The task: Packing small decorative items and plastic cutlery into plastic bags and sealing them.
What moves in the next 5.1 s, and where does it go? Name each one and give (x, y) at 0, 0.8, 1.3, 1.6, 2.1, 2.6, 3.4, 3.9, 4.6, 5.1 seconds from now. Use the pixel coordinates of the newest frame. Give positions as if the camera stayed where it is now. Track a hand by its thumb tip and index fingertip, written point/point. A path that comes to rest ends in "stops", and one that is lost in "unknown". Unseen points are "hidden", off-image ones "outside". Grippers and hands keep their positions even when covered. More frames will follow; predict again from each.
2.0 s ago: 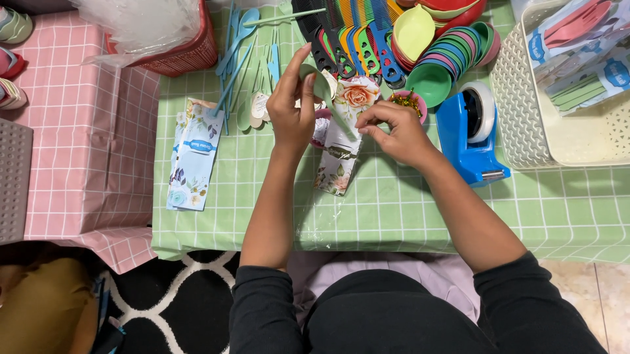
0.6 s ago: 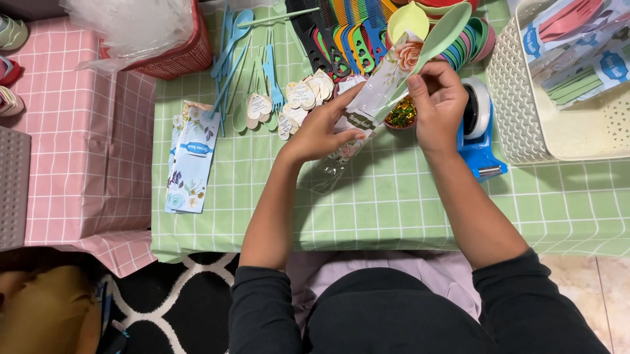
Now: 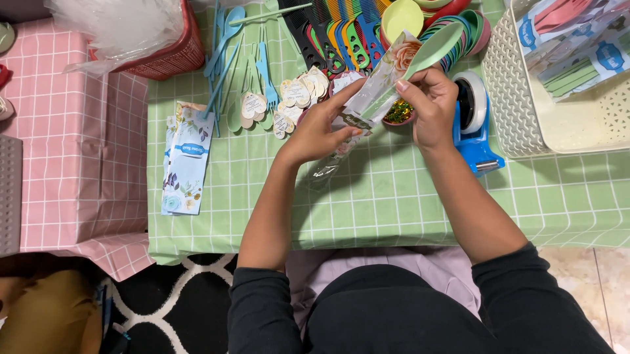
clear plastic bag with floral card: (370, 101) (349, 115) (354, 117) (346, 108) (334, 94) (331, 85) (236, 70) (208, 75) (200, 71) (204, 70)
green plastic spoon: (411, 69) (387, 93) (394, 95) (377, 84) (339, 60) (338, 73) (234, 56) (205, 64) (195, 61) (198, 59)
left hand: (360, 136)/(365, 82) (342, 138)/(345, 102) (324, 149)/(342, 91) (326, 134)/(334, 82) (327, 124)/(322, 77) (322, 115)/(319, 75) (241, 97)/(234, 61) (208, 99)/(203, 69) (196, 92)/(196, 64) (199, 90)/(200, 63)
right hand: (397, 80)/(404, 82) (392, 77)/(407, 51) (419, 69)/(410, 63) (406, 62)/(416, 34) (350, 15)/(360, 25) (348, 24)/(348, 25) (338, 23)/(336, 21) (286, 92)/(284, 92) (262, 92)/(256, 87) (300, 16)/(294, 23)

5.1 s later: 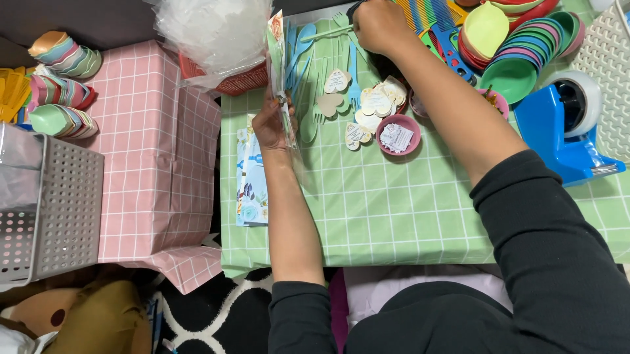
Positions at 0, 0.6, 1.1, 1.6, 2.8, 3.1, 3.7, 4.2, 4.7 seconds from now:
clear plastic bag with floral card: (282, 83) (287, 81) (287, 81) (288, 81) (376, 83) (396, 93) (395, 93) (384, 92) (383, 88)
green plastic spoon: (278, 73) (284, 71) (284, 71) (284, 73) (377, 69) (399, 85) (399, 83) (389, 78) (390, 76)
green plastic fork: (348, 32) (345, 25) (339, 31) (347, 35) outside outside outside (395, 21) (394, 40)
left hand: (277, 102)/(277, 77) (283, 99)/(285, 76) (283, 100)/(284, 75) (284, 99)/(284, 76) (382, 116)/(371, 73) (399, 124)/(386, 85) (400, 121)/(388, 84) (389, 119)/(367, 84) (388, 116)/(369, 81)
right hand: (370, 29)/(364, 36) (366, 33)/(364, 33) (344, 53)/(350, 30) (346, 54)/(350, 52) outside outside (392, 5)/outside (384, 16)/outside outside

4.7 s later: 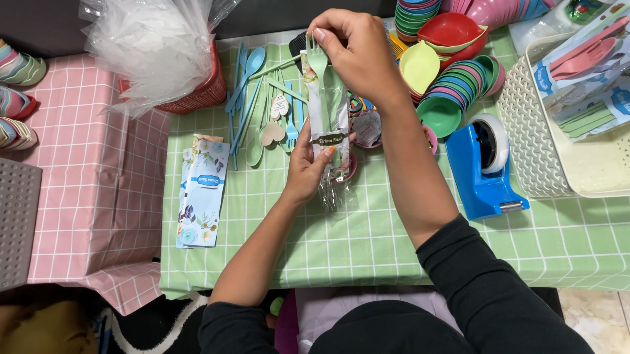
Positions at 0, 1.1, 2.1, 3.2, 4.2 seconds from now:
clear plastic bag with floral card: (328, 120) (323, 116) (246, 99) (239, 105) (264, 102)
green plastic spoon: (334, 108) (330, 108) (245, 92) (238, 97) (266, 96)
green plastic fork: (321, 84) (325, 106) (246, 99) (237, 103) (265, 105)
green plastic chopstick: (277, 67) (277, 67) (277, 67) (277, 67) outside
left hand: (331, 148)/(314, 112) (330, 145)/(314, 109) (248, 127)/(240, 94) (234, 132)/(231, 100) (265, 133)/(267, 97)
right hand: (316, 31)/(309, 39) (326, 75)/(321, 72) (305, 80)/(302, 81) (278, 128)/(278, 120) outside/(322, 6)

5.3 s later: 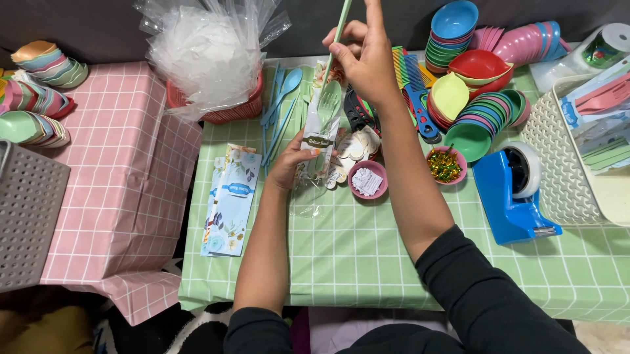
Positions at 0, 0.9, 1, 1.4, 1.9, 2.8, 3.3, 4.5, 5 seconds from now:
clear plastic bag with floral card: (321, 126) (321, 127) (321, 127) (320, 126) (320, 126) (247, 125) (258, 122) (285, 119) (323, 136)
green plastic spoon: (327, 116) (326, 119) (327, 119) (326, 117) (324, 119) (244, 114) (256, 113) (282, 112) (327, 130)
green plastic fork: (325, 120) (324, 124) (325, 124) (324, 123) (322, 124) (242, 118) (254, 118) (282, 119) (324, 135)
green plastic chopstick: (334, 47) (320, 82) (319, 91) (318, 108) (313, 120) hidden hidden (273, 121) hidden
green plastic chopstick: hidden hidden hidden hidden hidden hidden hidden (313, 61) (397, 44)
left hand: (317, 152)/(320, 123) (322, 157)/(327, 121) (322, 157)/(327, 123) (322, 157)/(327, 121) (322, 155)/(326, 119) (245, 160)/(266, 146) (257, 163)/(263, 121) (284, 154)/(286, 124) (317, 167)/(326, 137)
right hand: (334, 43)/outside (320, 67)/(316, 33) (322, 68)/(313, 47) (324, 70)/(325, 56) (316, 78)/(314, 79) (284, 145)/(279, 144) (283, 157)/(280, 152) (317, 66)/(307, 64) (473, 4)/outside

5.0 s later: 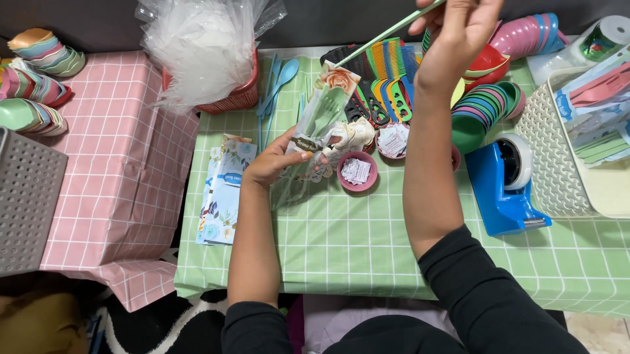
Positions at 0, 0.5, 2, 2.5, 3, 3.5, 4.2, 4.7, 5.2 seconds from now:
clear plastic bag with floral card: (317, 126) (321, 132) (321, 129) (320, 129) (318, 126) (316, 119) (312, 115) (296, 109) (319, 113)
green plastic spoon: (321, 120) (327, 124) (328, 120) (326, 119) (324, 116) (321, 114) (316, 110) (298, 98) (321, 105)
green plastic fork: (318, 125) (325, 129) (326, 125) (324, 124) (322, 121) (319, 120) (315, 117) (297, 109) (321, 114)
green plastic chopstick: hidden hidden hidden hidden hidden (307, 115) (304, 115) (285, 106) (310, 114)
green plastic chopstick: (389, 32) (343, 70) (330, 69) (326, 78) (317, 91) (309, 100) (306, 109) (288, 108) (313, 115)
left hand: (311, 156)/(319, 128) (314, 160)/(325, 127) (316, 153)/(326, 121) (315, 151)/(319, 121) (316, 148)/(323, 118) (316, 142)/(319, 113) (314, 137)/(317, 108) (296, 130)/(299, 99) (322, 128)/(311, 102)
right hand: outside (375, 4)/outside (342, 32)/(336, 27) (334, 38)/(332, 37) (321, 57)/(327, 46) (316, 75)/(309, 51) (323, 73)/(299, 64) (324, 70)/(314, 37) (375, 136)/(374, 106)

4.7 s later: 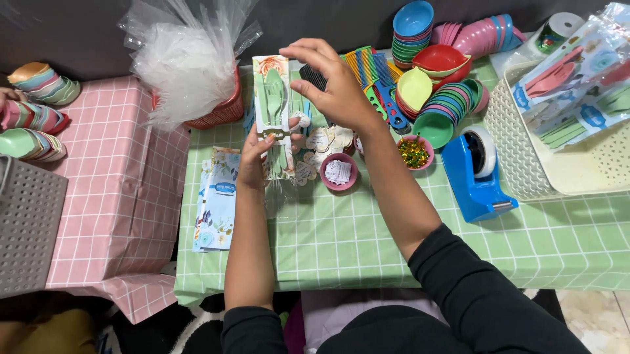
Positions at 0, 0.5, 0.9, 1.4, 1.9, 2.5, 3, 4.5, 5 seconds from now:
clear plastic bag with floral card: (274, 118) (297, 121) (398, 147) (402, 165) (390, 174) (388, 185) (401, 190) (398, 210) (379, 216)
green plastic spoon: (275, 108) (298, 113) (402, 132) (405, 158) (391, 165) (389, 180) (401, 186) (401, 212) (381, 220)
green plastic fork: (275, 118) (299, 121) (402, 139) (405, 166) (392, 173) (390, 189) (401, 193) (400, 219) (379, 227)
green plastic chopstick: (264, 116) (289, 122) (330, 140) (394, 167) (382, 175) (380, 189) (392, 194) (390, 218) (370, 219)
green plastic chopstick: (267, 118) (292, 122) (333, 140) (396, 167) (384, 175) (382, 189) (394, 194) (392, 219) (372, 220)
left hand: (275, 138)/(277, 109) (302, 134)/(289, 111) (402, 158)/(392, 133) (371, 144)/(372, 126) (377, 146)/(379, 131) (376, 152)/(380, 126) (391, 163)/(392, 146) (383, 154)/(386, 155) (385, 152)/(384, 151)
right hand: (292, 82)/(280, 54) (347, 138)/(345, 110) (405, 120)/(390, 142) (401, 143)/(409, 166) (399, 148)/(406, 120) (393, 157)/(396, 150) (408, 147)/(408, 151) (400, 156)/(400, 145) (397, 160)/(394, 141)

